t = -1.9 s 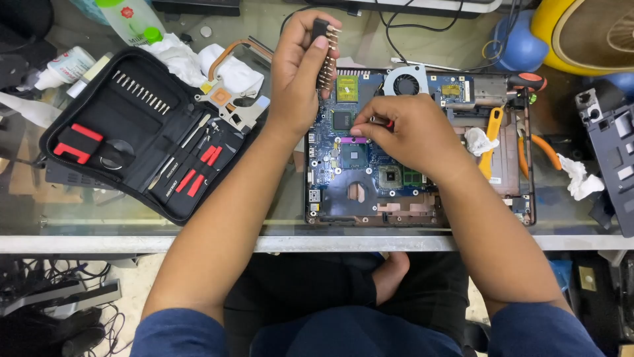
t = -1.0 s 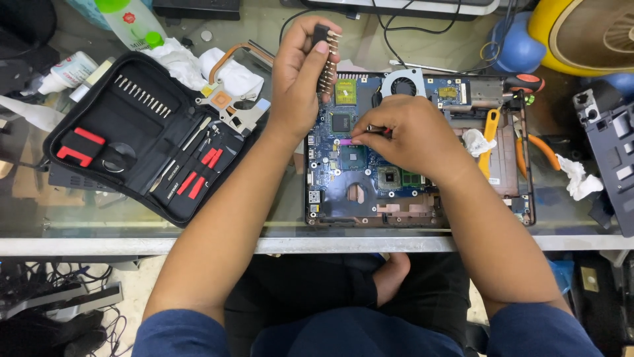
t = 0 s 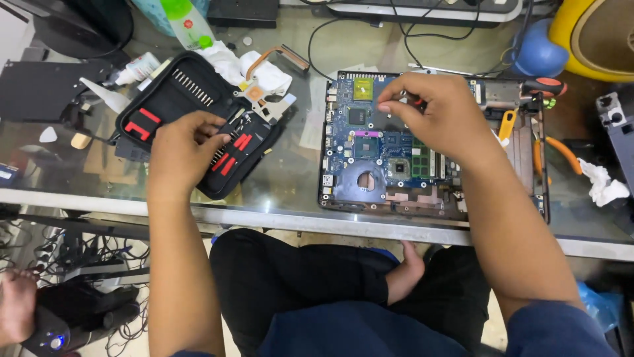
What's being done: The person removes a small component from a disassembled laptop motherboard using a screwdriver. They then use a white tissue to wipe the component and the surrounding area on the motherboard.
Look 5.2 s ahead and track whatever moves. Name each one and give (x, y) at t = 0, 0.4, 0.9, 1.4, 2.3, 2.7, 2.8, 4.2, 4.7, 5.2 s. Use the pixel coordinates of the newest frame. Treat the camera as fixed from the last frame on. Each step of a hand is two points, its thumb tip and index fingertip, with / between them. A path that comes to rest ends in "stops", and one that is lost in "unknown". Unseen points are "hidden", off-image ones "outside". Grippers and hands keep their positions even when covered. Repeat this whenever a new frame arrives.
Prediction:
red and black screwdriver: (414, 100) (474, 88) (531, 96) (622, 45) (604, 22) (592, 10) (578, 9) hidden hidden hidden
small metal screwdriver bit: hidden (426, 106) (492, 64) (563, 19) outside outside outside hidden hidden hidden
open laptop base with motherboard: (428, 147) (428, 147) (428, 147) (433, 151) (429, 148) (426, 132) (425, 126) (415, 121) stops
left hand: (224, 141)/(223, 125) (333, 110)/(331, 92) (474, 110)/(475, 75) (395, 88)/(389, 68) (355, 61)/(345, 65) (346, 43)/(338, 34) (346, 39)/(337, 31) unknown
right hand: (385, 100)/(379, 95) (422, 96)/(428, 88) (470, 105)/(481, 97) (578, 15)/(589, 20) outside outside outside (445, 94)/(449, 91) (445, 93)/(450, 92) (446, 88)/(451, 89)

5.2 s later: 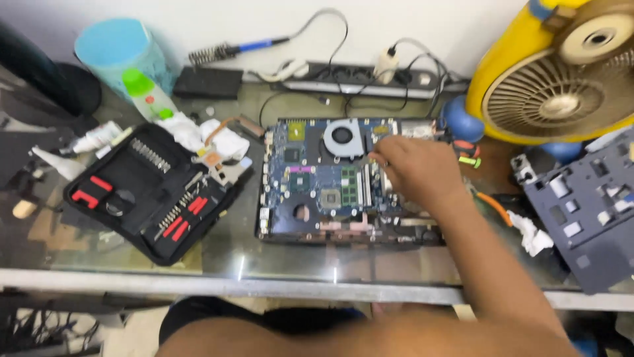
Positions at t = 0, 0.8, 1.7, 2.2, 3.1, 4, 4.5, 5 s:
red and black screwdriver: hidden hidden hidden (353, 157) (364, 162) (310, 114) (299, 139) (293, 139)
right hand: (376, 154)/(381, 154) (336, 152)/(341, 145) (371, 164)/(357, 157) (370, 165)/(354, 158) (370, 162)/(369, 158) (305, 126)/(315, 90) (303, 145)/(304, 119) (299, 143)/(292, 119)

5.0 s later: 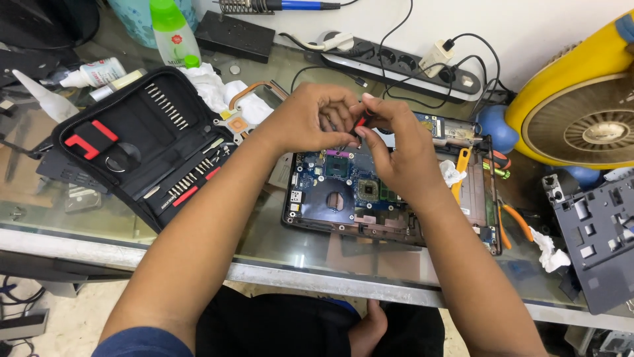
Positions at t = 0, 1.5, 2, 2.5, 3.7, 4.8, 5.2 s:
red and black screwdriver: (362, 120) (358, 123) (358, 119) (363, 116) (355, 146) (384, 112) (432, 123)
square CPU chip: (337, 167) (337, 167) (337, 167) (337, 167) (338, 166) (351, 150) (400, 158)
left hand: (355, 144)/(362, 121) (411, 333)/(412, 322) (418, 341)/(411, 319) (418, 344)/(410, 320) (411, 342)/(410, 320) (419, 339)/(413, 314) (462, 323)/(440, 305)
right hand: (364, 126)/(369, 97) (351, 130)/(362, 100) (347, 130)/(364, 95) (353, 126)/(373, 90) (341, 179)/(348, 159) (366, 145)/(366, 147) (416, 150)/(415, 157)

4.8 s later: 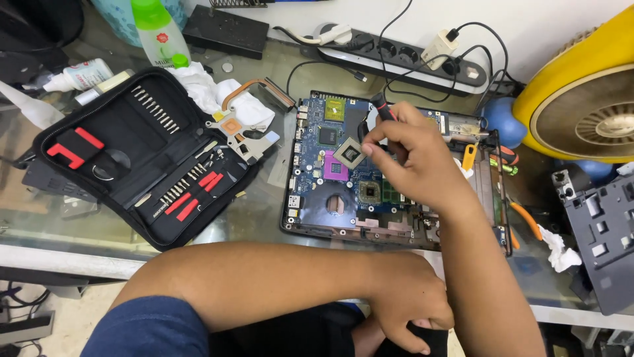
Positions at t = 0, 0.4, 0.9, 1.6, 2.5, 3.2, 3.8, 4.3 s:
red and black screwdriver: (384, 112) (436, 122) (471, 135) (466, 141) (460, 179) (459, 170) (455, 169) (451, 168)
square CPU chip: (350, 154) (402, 160) (429, 166) (427, 171) (426, 176) (431, 175) (429, 172) hidden
left hand: (425, 349)/(418, 322) (470, 334)/(446, 314) (423, 182)/(426, 148) (431, 185)/(429, 163) (423, 170)/(425, 166) (424, 173)/(433, 174) (424, 173)/(439, 177) (425, 170)/(438, 171)
right hand: (366, 147)/(366, 149) (419, 151)/(418, 158) (446, 163)/(444, 161) (449, 160)/(433, 155) (436, 174)/(437, 182) (438, 169)/(433, 170) (431, 172)/(431, 171) (427, 173)/(429, 170)

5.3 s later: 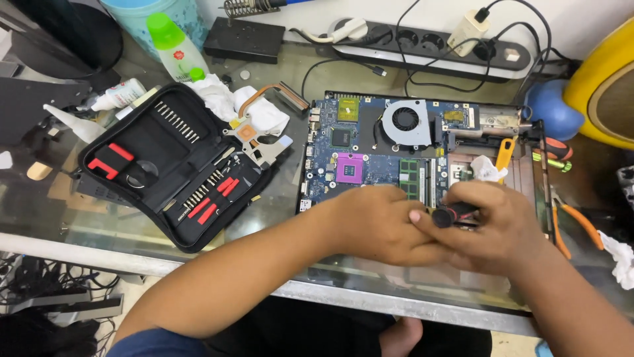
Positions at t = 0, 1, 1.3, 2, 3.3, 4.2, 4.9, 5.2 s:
red and black screwdriver: (458, 214) (438, 229) (436, 236) (611, 155) (555, 159) (454, 140) (418, 148) (448, 153)
square CPU chip: hidden hidden hidden (428, 160) (411, 137) (406, 133) (408, 136) (407, 139)
left hand: (446, 244)/(442, 243) (444, 258)/(456, 261) (436, 248)/(444, 261) (421, 162)/(412, 132) (400, 135)/(398, 114) (389, 130)/(398, 129) (386, 132)/(402, 135) (395, 140)/(404, 144)
right hand: (428, 235)/(418, 217) (430, 233)/(432, 243) (418, 243)/(437, 235) (536, 175)/(556, 144) (518, 171)/(497, 158) (474, 165)/(467, 139) (471, 172)/(424, 145) (465, 171)/(425, 149)

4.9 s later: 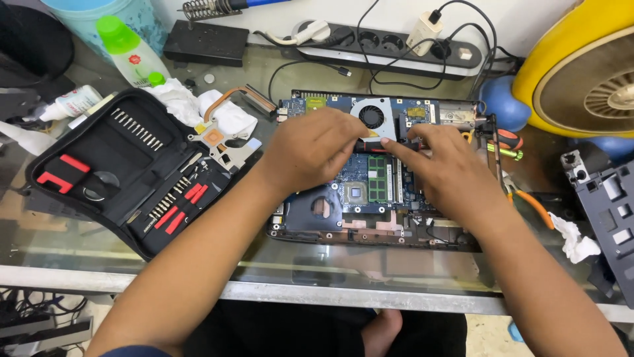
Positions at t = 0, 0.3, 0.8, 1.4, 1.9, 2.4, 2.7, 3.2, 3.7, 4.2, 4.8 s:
red and black screwdriver: (381, 145) (409, 148) stops
square CPU chip: (371, 134) (369, 137) (390, 168) (397, 170) (392, 166) (388, 150) (381, 147) (384, 150) (384, 146) (384, 156) (374, 183)
crumpled white tissue: (440, 161) (440, 161) (440, 161) (440, 161) (440, 161) (440, 161) (440, 161) (436, 170) (457, 145) (438, 138) (425, 152)
left hand: (349, 131)/(364, 134) (359, 138)/(366, 142) (375, 174)/(383, 178) (383, 175)/(389, 169) (388, 183)/(389, 155) (386, 164)/(386, 152) (380, 151)/(376, 143) (383, 150)/(375, 148) (381, 147)/(375, 146) (377, 160)/(375, 158) (411, 196)/(389, 177)
right hand: (433, 166)/(389, 142) (428, 165)/(390, 146) (395, 189)/(405, 140) (395, 180)/(406, 165) (393, 189)/(411, 164) (448, 156)/(453, 148) (442, 173)/(442, 155) (450, 187)/(417, 162) (456, 157)/(454, 133) (443, 146)/(451, 137) (424, 164)/(437, 169)

